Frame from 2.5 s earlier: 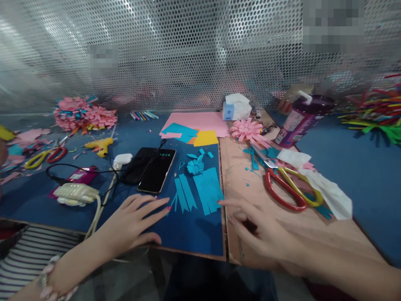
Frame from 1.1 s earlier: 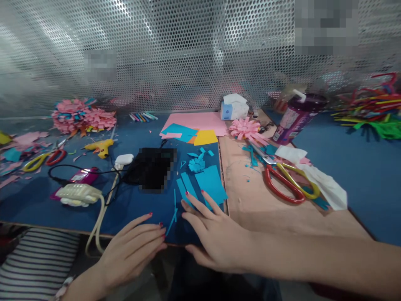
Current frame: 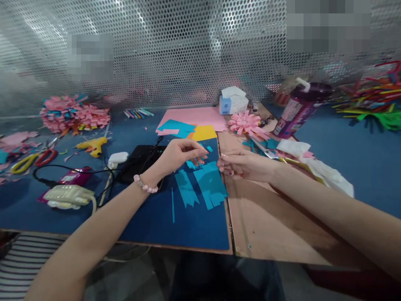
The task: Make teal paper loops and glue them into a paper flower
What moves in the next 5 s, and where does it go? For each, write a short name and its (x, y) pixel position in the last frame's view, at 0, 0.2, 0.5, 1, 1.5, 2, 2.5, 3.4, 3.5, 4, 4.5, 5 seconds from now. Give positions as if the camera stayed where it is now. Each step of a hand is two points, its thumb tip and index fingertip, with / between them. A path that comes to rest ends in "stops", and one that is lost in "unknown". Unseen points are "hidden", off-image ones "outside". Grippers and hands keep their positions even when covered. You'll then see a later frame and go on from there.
thin teal paper strip (loop piece): (213, 161) (213, 162) (215, 165) (214, 181) (212, 177) (213, 161) (214, 158) (213, 158) (214, 158) (213, 156) stops
left hand: (206, 152)/(206, 154) (205, 151)/(205, 154) (198, 145)/(209, 153) (205, 183)/(209, 182) (208, 183)/(207, 180) (210, 168)/(209, 165) (212, 164)/(208, 160) (215, 164)/(212, 162) (215, 164)/(212, 162) (214, 162)/(209, 159) (212, 163)/(208, 147) (212, 163)/(205, 139)
right hand: (220, 159)/(219, 167) (222, 166)/(223, 170) (223, 172)/(225, 175) (222, 186)/(224, 188) (218, 181)/(217, 182) (217, 167)/(217, 170) (219, 159)/(218, 164) (219, 158)/(215, 161) (219, 158)/(215, 161) (218, 158)/(215, 161) (216, 163)/(214, 165) (215, 166)/(213, 167)

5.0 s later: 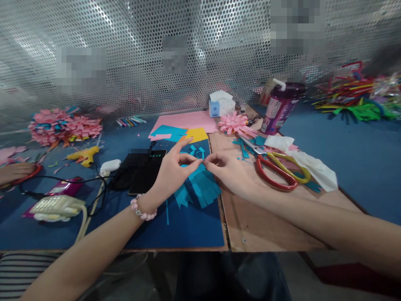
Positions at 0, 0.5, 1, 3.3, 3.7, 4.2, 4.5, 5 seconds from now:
thin teal paper strip (loop piece): (201, 155) (202, 154) (204, 155) (197, 146) (195, 137) (189, 132) (176, 134) (177, 137)
yellow hot glue gun: (84, 156) (84, 156) (84, 156) (158, 117) (210, 130) (225, 121) (228, 145) (221, 168)
left hand: (202, 161)/(194, 139) (202, 161)/(194, 141) (203, 161)/(203, 160) (153, 113)/(155, 113) (197, 141)/(196, 141) (188, 139)/(187, 136) (173, 138)/(173, 135) (176, 143)/(175, 141)
right hand: (205, 164)/(204, 165) (206, 162)/(205, 164) (207, 162)/(206, 163) (205, 144)/(201, 144) (196, 127)/(196, 131) (211, 126)/(206, 128) (218, 151)/(209, 151) (208, 173)/(207, 187)

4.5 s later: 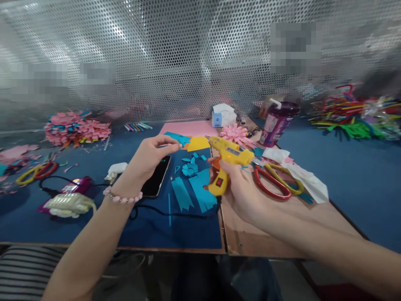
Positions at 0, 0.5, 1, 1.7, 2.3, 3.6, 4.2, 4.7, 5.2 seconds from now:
thin teal paper strip (loop piece): (183, 143) (184, 146) (184, 147) (185, 147) (185, 146) (155, 125) (161, 122) (177, 135) (208, 168)
yellow hot glue gun: (228, 157) (221, 176) (222, 177) (222, 177) (222, 177) (178, 124) (135, 141) (110, 150) (110, 150)
left hand: (180, 146)/(180, 144) (183, 151)/(181, 149) (183, 152)/(181, 150) (183, 153)/(181, 152) (184, 153)/(182, 151) (159, 131)/(157, 130) (161, 129)/(159, 128) (175, 143)/(174, 141) (208, 173)/(207, 174)
right hand: (219, 160)/(212, 160) (210, 180)/(209, 192) (211, 182)/(211, 194) (211, 182)/(211, 194) (211, 182)/(211, 194) (176, 121)/(176, 126) unknown

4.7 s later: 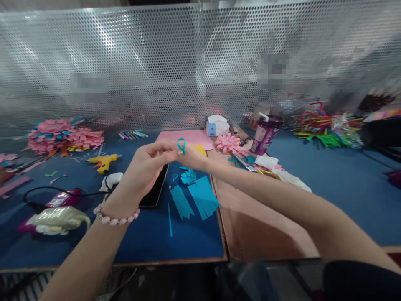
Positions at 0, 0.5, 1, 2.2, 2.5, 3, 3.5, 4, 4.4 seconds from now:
thin teal paper strip (loop piece): (182, 145) (209, 176) (209, 181) (209, 179) (209, 180) (209, 183) stops
left hand: (180, 153)/(179, 151) (209, 181)/(208, 182) (208, 185)/(207, 187) (208, 181)/(205, 183) stops

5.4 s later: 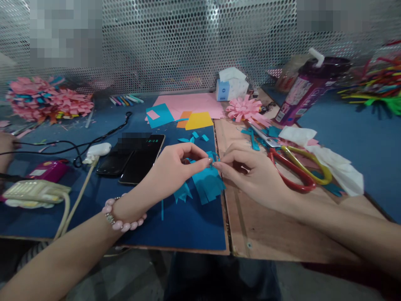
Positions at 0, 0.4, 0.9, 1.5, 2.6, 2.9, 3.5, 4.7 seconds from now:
thin teal paper strip (loop piece): (212, 161) (211, 161) (212, 161) (212, 161) (215, 159) (214, 162) (216, 162) (220, 164)
left hand: (212, 159)/(208, 163) (211, 160)/(208, 163) (210, 161)/(208, 163) (212, 160)/(209, 163) (213, 158)/(210, 160) (215, 161)/(212, 163) (216, 160)/(215, 154) (218, 165)/(215, 167)
right hand: (216, 163)/(221, 173) (216, 165)/(220, 173) (216, 165)/(219, 173) (216, 166)/(218, 173) (227, 158)/(225, 167) (227, 166)/(222, 160) (227, 169)/(220, 165) (228, 164)/(224, 164)

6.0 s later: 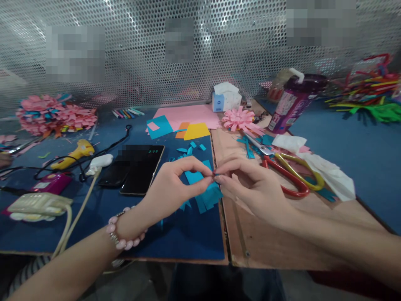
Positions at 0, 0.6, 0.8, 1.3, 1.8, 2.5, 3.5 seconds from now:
thin teal paper strip (loop piece): (214, 176) (216, 176) (216, 176) (217, 175) (217, 174) (217, 184) hidden
left hand: (212, 178)/(211, 179) (214, 180)/(213, 180) (214, 179)/(212, 179) (214, 179)/(213, 180) (212, 179)/(211, 179) (211, 185)/(216, 185) (214, 211)/(227, 212)
right hand: (218, 179)/(216, 175) (219, 178)/(217, 178) (220, 177)/(218, 178) (220, 176)/(217, 176) (218, 179)/(216, 170) (224, 187)/(222, 184) (229, 219)/(229, 217)

